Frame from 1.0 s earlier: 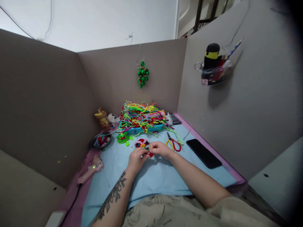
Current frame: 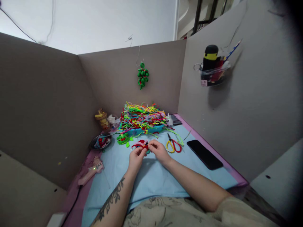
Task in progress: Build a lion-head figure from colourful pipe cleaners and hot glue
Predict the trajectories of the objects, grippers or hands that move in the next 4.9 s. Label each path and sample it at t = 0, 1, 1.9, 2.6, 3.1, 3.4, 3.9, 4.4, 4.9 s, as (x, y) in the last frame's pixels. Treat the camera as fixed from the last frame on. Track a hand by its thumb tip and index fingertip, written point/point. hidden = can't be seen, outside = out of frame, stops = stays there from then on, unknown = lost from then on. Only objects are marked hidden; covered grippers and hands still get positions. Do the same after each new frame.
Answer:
red pipe cleaner piece: (143, 146) (150, 148) (144, 149) (145, 150) (146, 150) (147, 151) (146, 149) stops
right hand: (149, 145)/(149, 147) (149, 146)/(150, 148) (147, 149)/(146, 149) (149, 148)/(147, 148) (148, 149)/(147, 150) (149, 150)/(147, 150) (149, 148)/(147, 149) (146, 151)/(144, 151) (146, 150)/(146, 152)

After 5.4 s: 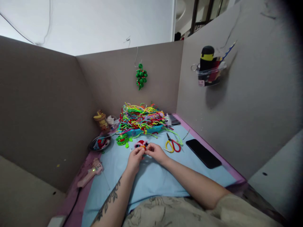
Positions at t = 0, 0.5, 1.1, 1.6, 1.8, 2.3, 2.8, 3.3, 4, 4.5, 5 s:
right hand: (144, 151)/(148, 152) (147, 152)/(144, 151) (146, 152)/(147, 153) (146, 152)/(149, 157) (147, 153)/(150, 157) (149, 148)/(151, 153) (149, 149)/(151, 155) (149, 151)/(152, 156) (149, 147)/(151, 153) (149, 150)/(150, 155) (150, 146)/(148, 149)

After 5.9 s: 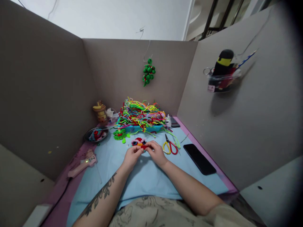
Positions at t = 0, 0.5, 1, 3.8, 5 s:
pink hot glue gun: (84, 165) (84, 165) (84, 165) (134, 156) (135, 156)
left hand: (144, 149)/(143, 152) (143, 148)/(143, 151) (143, 149)/(143, 151) (138, 161)/(138, 155) (139, 162)/(139, 153)

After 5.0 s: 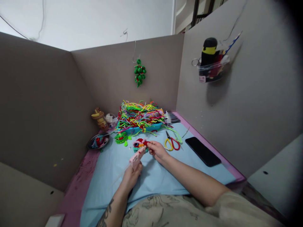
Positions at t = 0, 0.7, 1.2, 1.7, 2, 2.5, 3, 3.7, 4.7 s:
pink hot glue gun: (136, 158) (136, 157) (101, 163) (91, 166) (83, 172) stops
red pipe cleaner piece: (145, 144) (145, 144) (148, 144) (147, 143) (145, 144) (143, 149) stops
left hand: (142, 163)/(141, 154) (140, 163)/(141, 159) (103, 170)/(98, 159) (92, 166)/(90, 162) (140, 154)/(138, 145) (142, 154)/(136, 148) (141, 154)/(137, 148) (140, 155)/(140, 151) (140, 155)/(139, 151)
right hand: (147, 144)/(149, 147) (147, 145)/(149, 147) (149, 144)/(153, 146) (149, 143)/(152, 146) (147, 145)/(152, 148) (144, 148)/(148, 151) (143, 149)/(147, 152) stops

